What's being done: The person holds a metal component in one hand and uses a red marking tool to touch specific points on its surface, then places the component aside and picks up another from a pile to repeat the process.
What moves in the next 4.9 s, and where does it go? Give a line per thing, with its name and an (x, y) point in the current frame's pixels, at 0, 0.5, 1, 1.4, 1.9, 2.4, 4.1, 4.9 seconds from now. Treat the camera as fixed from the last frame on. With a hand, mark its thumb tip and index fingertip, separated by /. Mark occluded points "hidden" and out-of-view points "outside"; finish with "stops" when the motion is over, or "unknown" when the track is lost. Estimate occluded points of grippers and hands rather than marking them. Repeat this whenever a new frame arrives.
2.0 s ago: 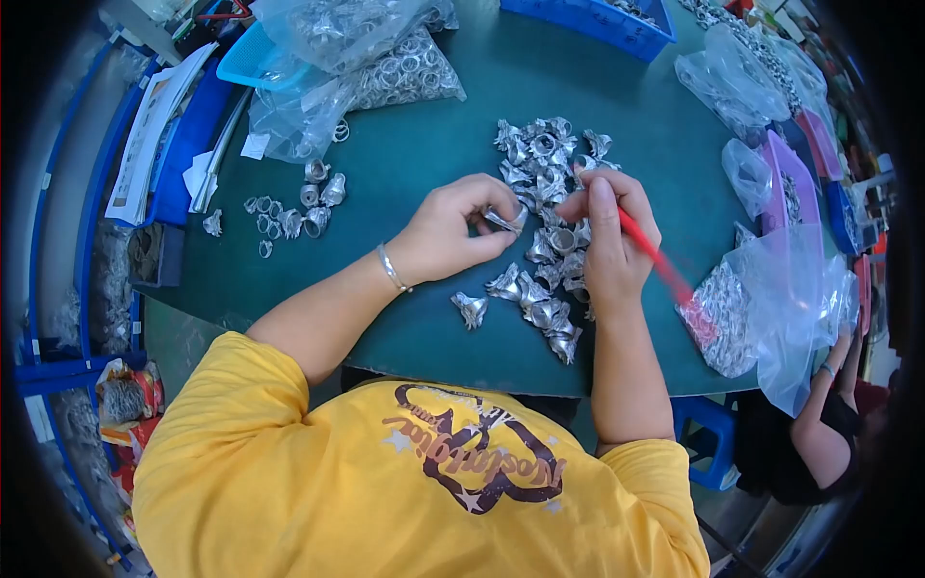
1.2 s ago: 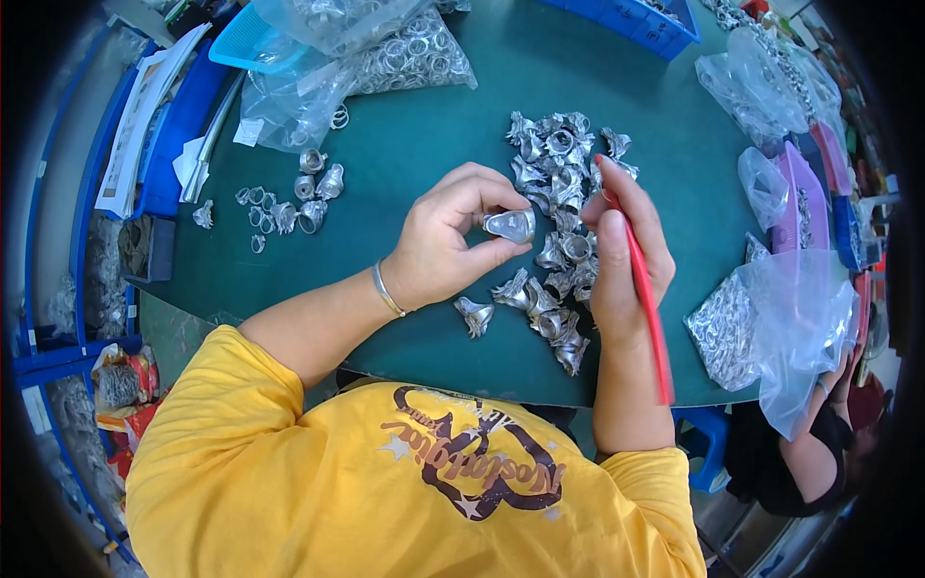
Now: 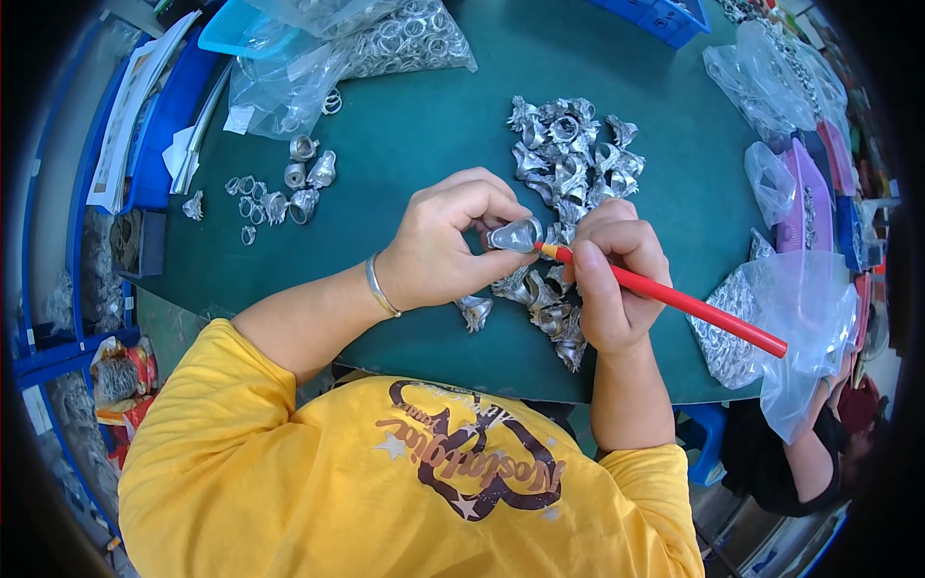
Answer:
red marking pencil: (665, 293) (698, 266) (717, 273) (718, 254) (689, 251) (668, 287) (686, 284) (615, 277)
silver metal ring casting: (515, 237) (519, 218) outside hidden hidden hidden hidden hidden
silver metal ring casting: (529, 159) (529, 159) (529, 159) (536, 169) (512, 195) (531, 219) (533, 217) (537, 204)
left hand: (518, 255)/(521, 220) (502, 189)/(534, 190) outside (525, 183)/(533, 155) (513, 203)/(517, 177) (514, 211)/(520, 201) (505, 207)/(528, 199) (503, 192)/(516, 188)
right hand: (573, 245)/(586, 252) (649, 207)/(644, 211) (672, 201)/(668, 205) (671, 186)/(664, 191) (625, 189)/(620, 199) (594, 226)/(598, 234) (619, 218)/(618, 226) (571, 202)/(576, 190)

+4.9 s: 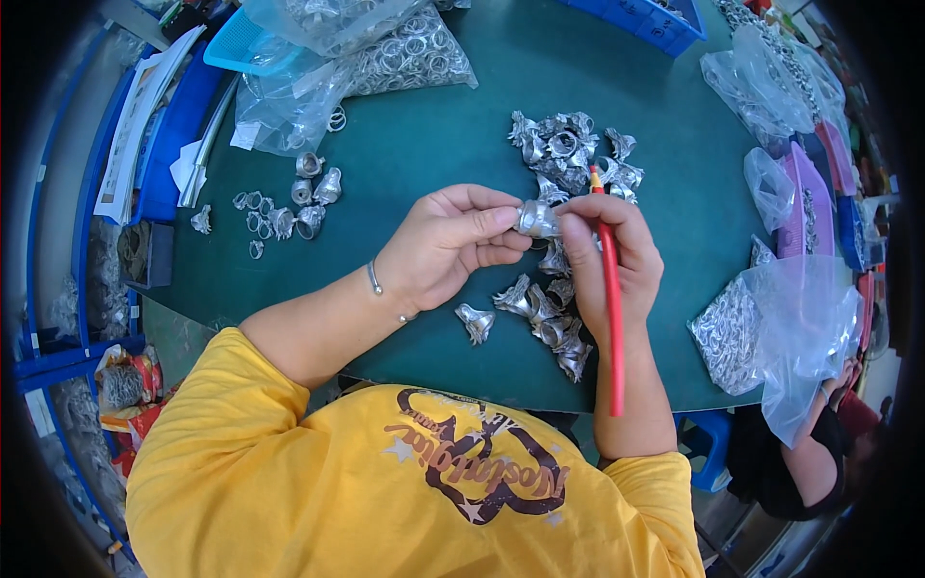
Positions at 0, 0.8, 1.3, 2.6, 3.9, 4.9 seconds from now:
red marking pencil: (613, 289) (628, 291) (659, 282) (656, 305) (656, 317) (647, 316)
silver metal ring casting: (536, 220) (545, 243) (439, 72) hidden hidden hidden
silver metal ring casting: hidden hidden (542, 235) (529, 232) (531, 239) (522, 232)
left hand: (503, 208)/(516, 204) (513, 229)/(514, 223) (477, 70)/(480, 51) (516, 213)/(518, 212) (517, 224)/(516, 225) (505, 221)/(502, 220)
right hand: (569, 217)/(573, 205) (565, 226)/(567, 217) (629, 200)/(632, 191) (581, 246)/(588, 253) (582, 258)/(590, 260) (573, 256)/(578, 260)

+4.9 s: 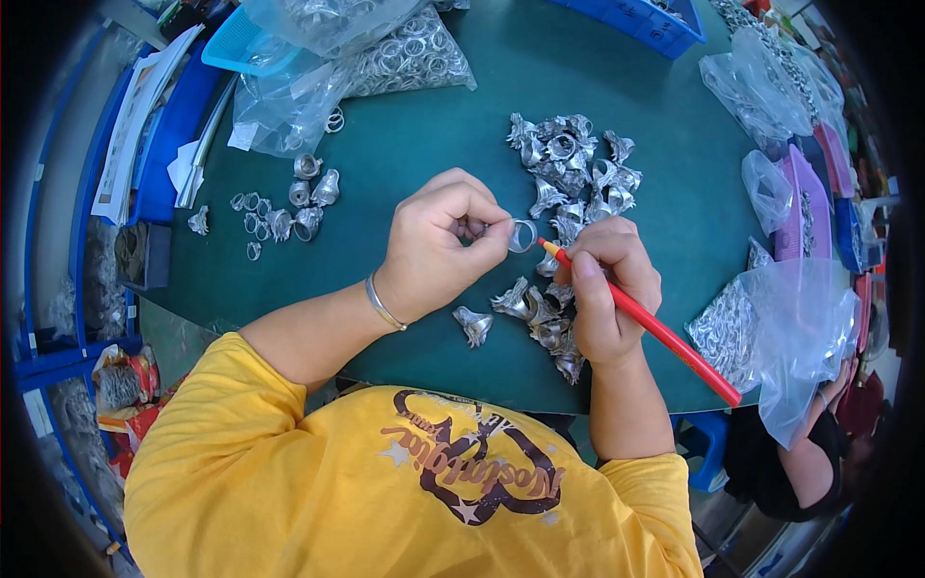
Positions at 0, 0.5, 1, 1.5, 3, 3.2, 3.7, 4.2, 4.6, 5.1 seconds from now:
red marking pencil: (645, 319) (606, 297) (595, 295) (608, 286) (649, 319) (647, 314) (657, 319) (650, 319) (595, 304) (619, 295)
silver metal ring casting: (520, 236) (536, 215) (541, 250) hidden hidden hidden hidden hidden hidden hidden
left hand: (503, 224)/(500, 222) (511, 225)/(507, 217) (524, 265)/(527, 232) outside (509, 264)/(517, 228) (507, 265)/(517, 230) (514, 272)/(515, 236) (508, 267)/(512, 234) (512, 262)/(512, 213) (510, 256)/(515, 224)
right hand: (572, 259)/(577, 264) (568, 219)/(574, 198) (551, 241)/(572, 230) (588, 213)/(596, 201) (569, 261)/(576, 266) (562, 256)/(570, 262) (582, 259)/(585, 266) (568, 256)/(577, 262) (523, 263)/(548, 221) (588, 226)/(606, 176)

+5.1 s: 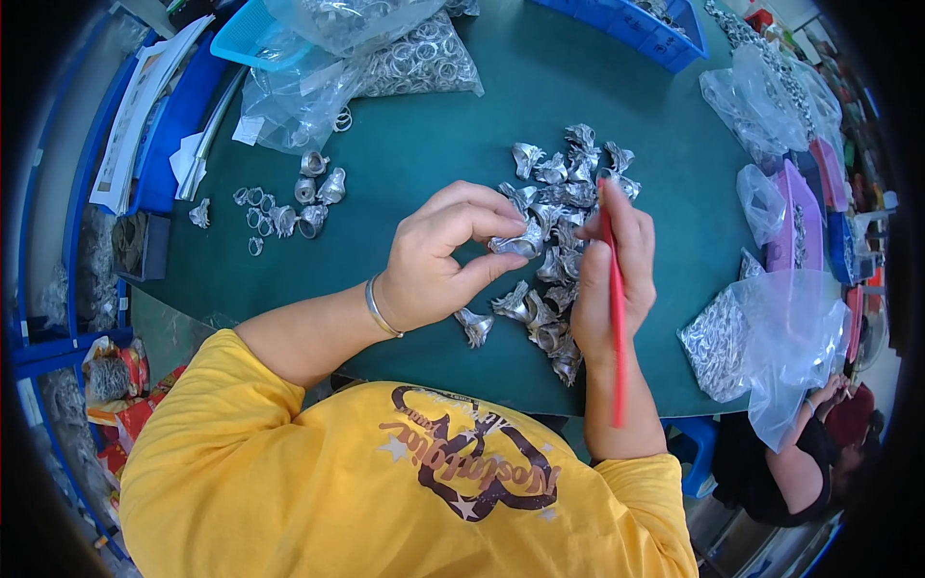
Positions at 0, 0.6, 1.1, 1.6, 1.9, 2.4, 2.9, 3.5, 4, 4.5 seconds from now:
red marking pencil: (617, 301) (635, 335) (666, 310) (667, 306) (660, 305) (580, 296) (647, 320) (636, 331) stops
silver metal ring casting: (517, 241) (522, 238) (496, 174) hidden hidden hidden hidden hidden hidden hidden
silver metal ring casting: (517, 195) (517, 195) (515, 204) (512, 213) (510, 219) (549, 249) (522, 248) (515, 251) (513, 245) (514, 256)
left hand: (512, 260)/(519, 229) (513, 256)/(508, 240) (455, 150)/(465, 166) (537, 183)/(536, 153) (518, 232)/(518, 217) (524, 267)/(537, 248) (529, 274)/(533, 230) (516, 271)/(528, 235) (522, 266)/(521, 229) (520, 263)/(527, 237)
right hand: (590, 234)/(609, 186) (559, 274)/(569, 276) (616, 244)/(615, 249) (613, 239)/(610, 239) (603, 237)/(601, 233) (551, 239)/(573, 228) (604, 259)/(605, 236) (558, 268)/(570, 270) (556, 267)/(566, 272) (566, 268)/(575, 272)

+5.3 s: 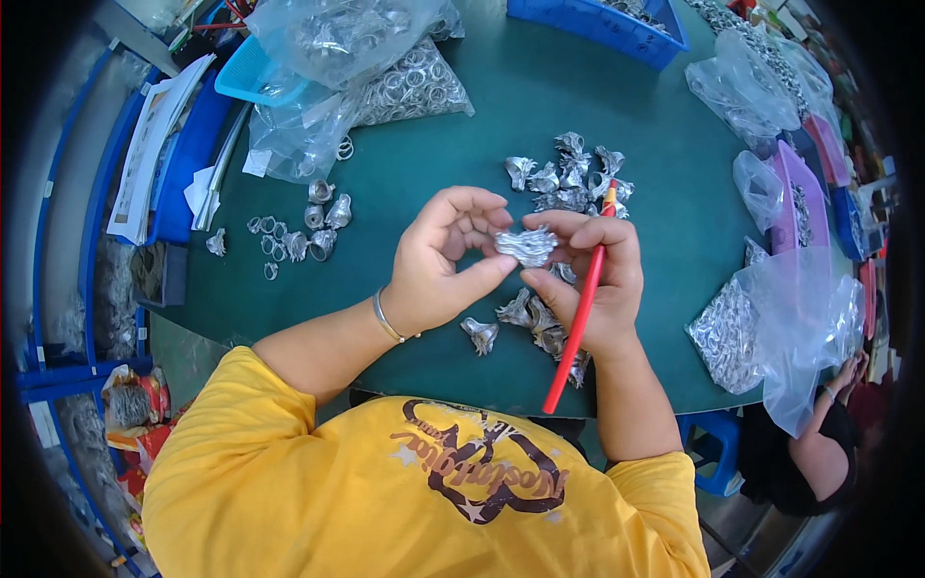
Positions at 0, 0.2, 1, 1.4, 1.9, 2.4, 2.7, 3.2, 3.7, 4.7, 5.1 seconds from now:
red marking pencil: (587, 296) (585, 292) (616, 279) (619, 277) (642, 296) (649, 310) (642, 309) (658, 294) (667, 292) (663, 284) (639, 320)
silver metal ring casting: (526, 246) (538, 243) (486, 218) hidden hidden hidden hidden hidden hidden hidden hidden
silver metal ring casting: (519, 171) (519, 171) (519, 171) (519, 171) (534, 233) (523, 256) (518, 264) (524, 246) (527, 251) hidden hidden
silver metal ring casting: (539, 227) (539, 227) (539, 227) (539, 227) (539, 227) (539, 227) (539, 227) (539, 227) (539, 227) (518, 224) (521, 247)
left hand: (505, 261)/(499, 204) (507, 259)/(510, 226) (491, 235)/(488, 220) outside (522, 260)/(512, 235) (523, 280)/(532, 239) (527, 281)/(533, 243) (523, 273)/(533, 228) (508, 238)/(514, 239) (526, 244)/(515, 230) (530, 271)/(528, 215)
right hand: (523, 274)/(574, 237) (537, 265)/(578, 247) (614, 215)/(636, 221) (616, 212)/(636, 219) (594, 234)/(580, 218) (572, 257)/(586, 273) (561, 256)/(578, 273) (594, 235)/(601, 250) (607, 227)/(612, 244) (593, 219)/(597, 225) (568, 262)/(580, 273)

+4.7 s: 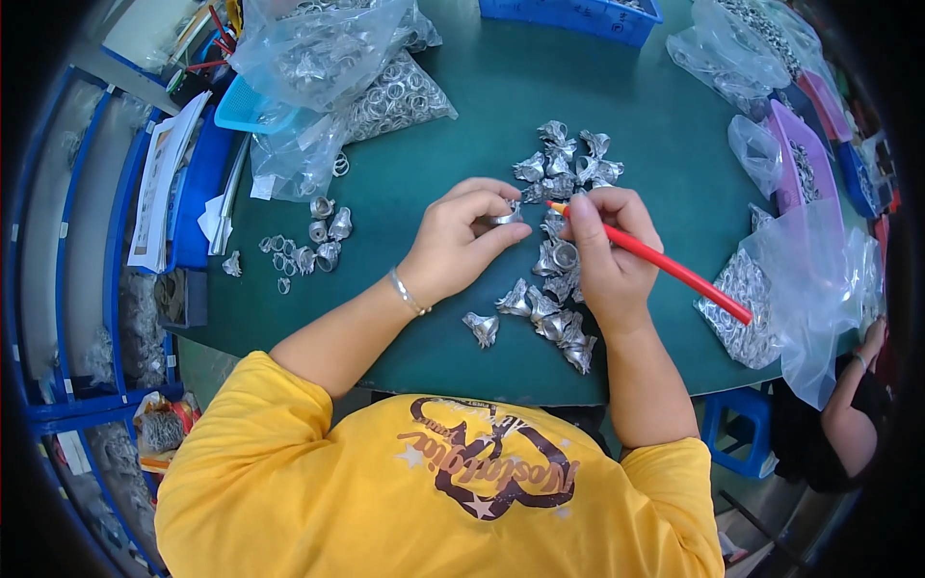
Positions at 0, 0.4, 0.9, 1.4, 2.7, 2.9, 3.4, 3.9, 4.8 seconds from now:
red marking pencil: (655, 257) (631, 296) (613, 305) (626, 288) (621, 275) (634, 275) (600, 284) (593, 281) (616, 310)
silver metal ring casting: (506, 215) (506, 236) (507, 241) (506, 243) (271, 42) hidden hidden hidden hidden
silver metal ring casting: (513, 299) (513, 299) (513, 299) (513, 299) (513, 299) (513, 299) (502, 258) (518, 247) (497, 254)
left hand: (519, 235)/(506, 222) (521, 260)/(511, 206) (521, 266)/(508, 208) (522, 274)/(510, 198) (296, 12)/(290, 1) (511, 261)/(494, 237) (496, 254)/(508, 241) (506, 268)/(509, 252) (504, 274)/(511, 235)
right hand: (574, 200)/(580, 206) (553, 245)/(565, 254) (527, 259)/(544, 261) (564, 233)/(574, 224) (575, 201)/(588, 192) (590, 197)/(600, 187) (534, 233)/(549, 216) (544, 223)/(545, 198) (533, 264)/(546, 266)

